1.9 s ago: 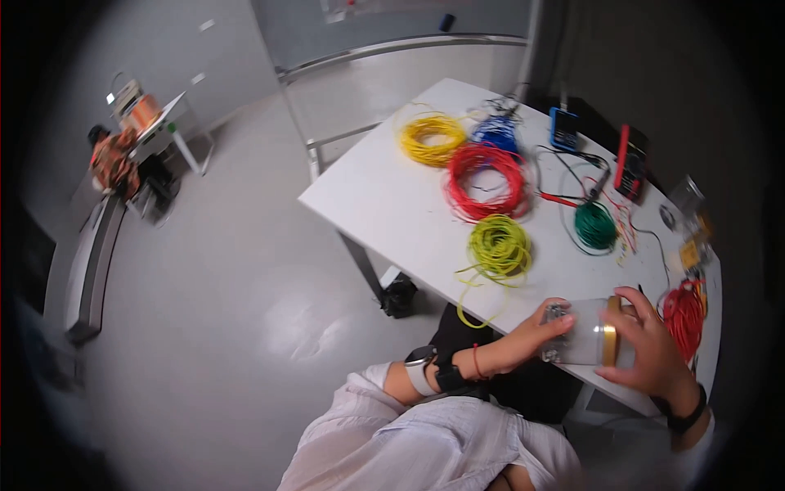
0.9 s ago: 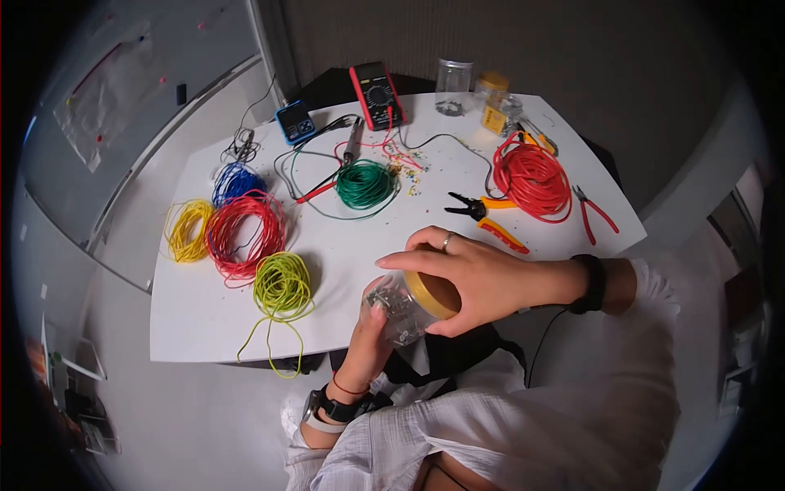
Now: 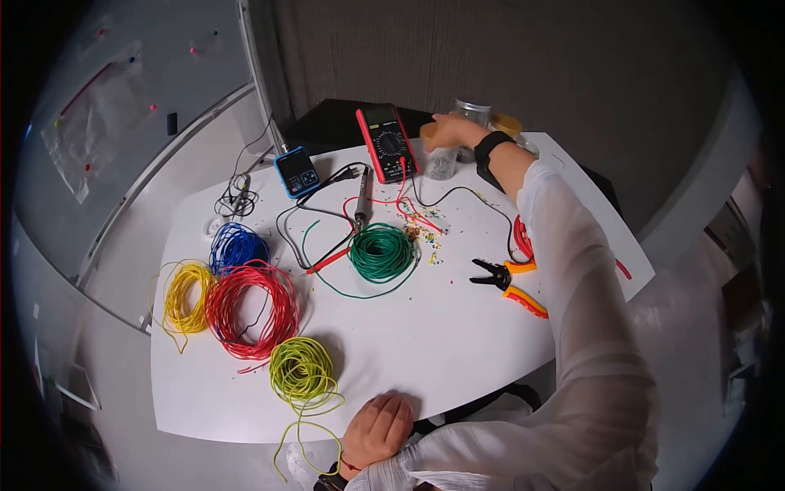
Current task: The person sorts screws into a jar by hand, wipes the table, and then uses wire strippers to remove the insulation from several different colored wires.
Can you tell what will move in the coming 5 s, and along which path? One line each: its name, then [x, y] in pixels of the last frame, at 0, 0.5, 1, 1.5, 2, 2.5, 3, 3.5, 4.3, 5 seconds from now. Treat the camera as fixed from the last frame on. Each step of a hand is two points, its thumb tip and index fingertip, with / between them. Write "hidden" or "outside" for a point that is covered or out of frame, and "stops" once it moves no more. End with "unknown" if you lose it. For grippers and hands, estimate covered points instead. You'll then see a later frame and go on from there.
tall clear plastic jar: [471, 123] [471, 123] [465, 131] [506, 89] [421, 403] [418, 407] [413, 396] [506, 390] [549, 325] [514, 318]
silver metal jar lid: [472, 106] [472, 106] [465, 103] [512, 41] [446, 397] [466, 317] [482, 332] [482, 332] [473, 334] [443, 345]
bunch of black screws: [464, 155] [464, 155] [463, 151] [457, 200] [442, 279] [414, 394] [435, 396] [490, 384] [551, 330] [508, 328]
left hand: [405, 410]/[405, 402] [404, 410]/[406, 402] [410, 409]/[405, 401] [403, 408]/[404, 399] [457, 408]/[379, 365] [465, 436]/[380, 383] [480, 450]/[402, 367] [520, 430]/[495, 367] [455, 320]/[492, 298] [411, 335]/[453, 316]
right hand: [429, 153]/[435, 120] [476, 103]/[478, 83] [455, 119]/[457, 95] [499, 69]/[493, 23] [456, 433]/[406, 392] [469, 352]/[448, 307] [514, 417]/[478, 344] [547, 367]/[492, 359] [605, 324]/[577, 305] [556, 320]/[555, 257]

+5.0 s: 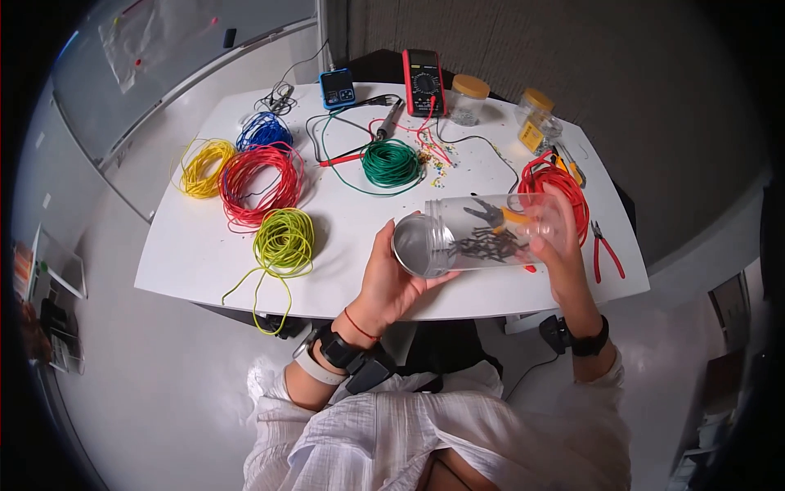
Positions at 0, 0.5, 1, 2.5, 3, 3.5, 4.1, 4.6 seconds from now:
tall clear plastic jar: [493, 232] [472, 213] [477, 215] [546, 260] [512, 229] [518, 211] [484, 225] [479, 222]
silver metal jar lid: [422, 245] [414, 245] [413, 254] [401, 260] [398, 261] [389, 264] [388, 269] [397, 285]
bunch of black screws: [486, 245] [415, 243] [406, 257] [395, 258] [393, 263] [389, 266] [384, 270] [391, 281]
left hand: [394, 219]/[438, 220] [387, 221]/[425, 218] [387, 232]/[413, 232] [382, 242]/[388, 224] [399, 250]/[392, 230] [383, 254]/[382, 233] [373, 256]/[376, 235] [361, 263]/[387, 248]
right hand: [532, 239]/[544, 189] [500, 232]/[516, 157] [510, 229]/[523, 159] [560, 252]/[508, 230] [556, 250]/[509, 229] [526, 249]/[504, 224] [456, 280]/[487, 238] [408, 322]/[403, 295]

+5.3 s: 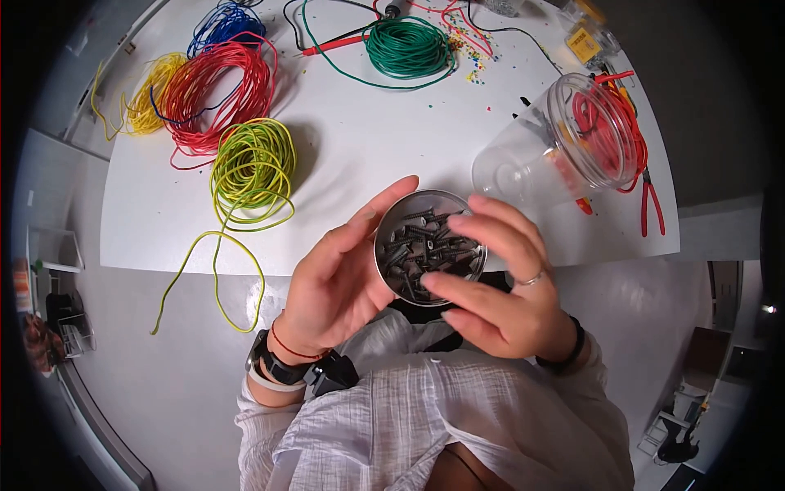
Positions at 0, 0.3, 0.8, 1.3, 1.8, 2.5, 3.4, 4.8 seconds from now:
tall clear plastic jar: [552, 150] [552, 150] [552, 150] [552, 150] [552, 150] [553, 147] [535, 167] [523, 177]
silver metal jar lid: [430, 247] [428, 251] [429, 246] [538, 272] [695, 235] [642, 136] [609, 152] [567, 150]
bunch of black screws: [427, 250] [422, 255] [428, 247] [535, 277] [695, 239] [597, 153] hidden hidden
left hand: [362, 216]/[417, 186] [359, 219]/[413, 188] [362, 219]/[414, 183] [520, 255]/[517, 193] [519, 234]/[515, 147] [566, 208]/[544, 85] [551, 229]/[520, 105] [560, 233]/[538, 123]
right hand: [450, 307]/[437, 271] [454, 278]/[451, 235] [481, 293]/[505, 226] [492, 350]/[567, 210] [686, 298]/[704, 189] [628, 203]/[627, 81] [610, 241]/[584, 76] [553, 225]/[514, 121]

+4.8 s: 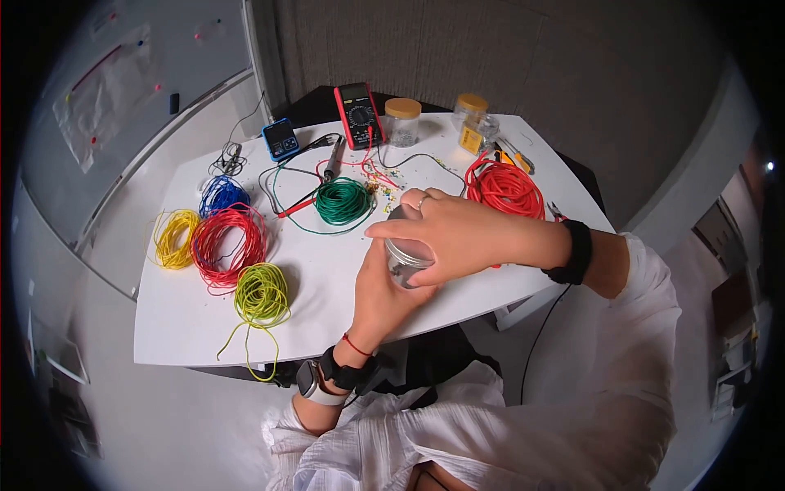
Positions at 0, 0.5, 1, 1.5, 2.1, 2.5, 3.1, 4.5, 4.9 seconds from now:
short clear jar with gold lid: [402, 123] [402, 123] [402, 123] [402, 123] [402, 123] [402, 123] [401, 122] [399, 265] [399, 265]
tall clear plastic jar: [408, 260] [460, 68] [441, 82] [435, 98] [459, 98] [368, 305] [300, 304] [303, 294] [310, 318]
silver metal jar lid: [412, 236] [471, 30] [445, 54] [432, 74] [467, 64] [387, 251] [297, 271] [287, 267] [299, 288]
left hand: [440, 282]/[401, 228] [377, 319]/[368, 292] [364, 326]/[365, 305] [366, 325]/[365, 307] [363, 324]/[364, 305] [399, 320]/[341, 261] [345, 321]/[278, 284] [334, 313]/[270, 285] [338, 329]/[321, 311]
right hand: [423, 277]/[379, 235] [461, 58]/[462, 18] [435, 65]/[447, 56] [425, 89]/[432, 66] [460, 91]/[459, 59] [391, 308]/[356, 240] [389, 122]/[387, 96] [387, 255]/[359, 198] [346, 128]/[374, 88]

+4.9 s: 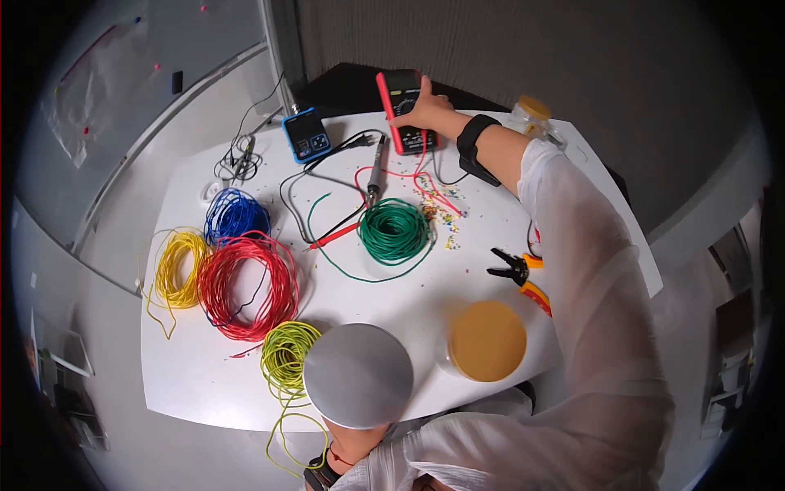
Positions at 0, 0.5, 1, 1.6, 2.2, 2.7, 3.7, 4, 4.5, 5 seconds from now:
tall clear plastic jar: [361, 385] [368, 385] [372, 368] stops
red and black multimeter: [407, 112] [409, 85] [389, 39] outside [135, 162] [161, 189] [164, 191] [169, 188] [175, 194] [173, 197]
colorful wire insulation scraps: [439, 217] [439, 217] [439, 217] [439, 217] [439, 217] [428, 201] [423, 181] [426, 175] [430, 151] [437, 161]
left hand: [394, 397]/[375, 379] [397, 397]/[372, 380] outside [518, 3]/[405, 20] [66, 197]/[93, 160] [96, 207]/[120, 179] [107, 208]/[133, 183] [115, 209]/[138, 183] [123, 211]/[146, 185] [122, 212]/[144, 189]
right hand: [394, 127]/[429, 78] [394, 111]/[435, 66] [402, 141]/outside unknown

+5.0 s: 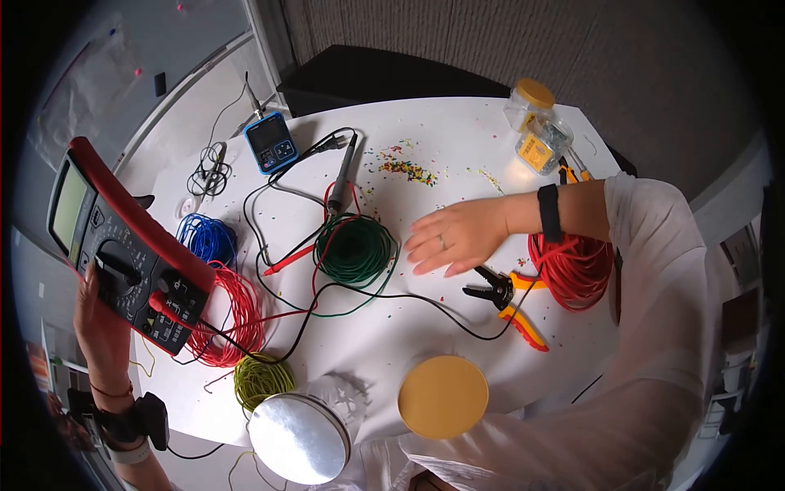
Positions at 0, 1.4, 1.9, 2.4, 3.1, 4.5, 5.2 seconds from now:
red and black multimeter: [126, 252] [129, 255] [131, 253] [144, 256] [145, 257] [144, 258] [143, 264]
colorful wire insulation scraps: [407, 171] [393, 153] [413, 143] [413, 143] hidden [456, 158] [447, 144]
left hand: [85, 280]/[99, 252] [88, 284]/[102, 258] [89, 281]/[106, 251] [101, 282]/[115, 256] [102, 280]/[116, 253] [101, 285]/[112, 254] [102, 290]/[114, 258]
right hand: [445, 270]/[415, 266] [399, 195]/[374, 186] [435, 203]/[405, 179] [441, 218]/[412, 202] [399, 169]/[381, 150] [424, 126]/[419, 114] [466, 174]/[467, 179]

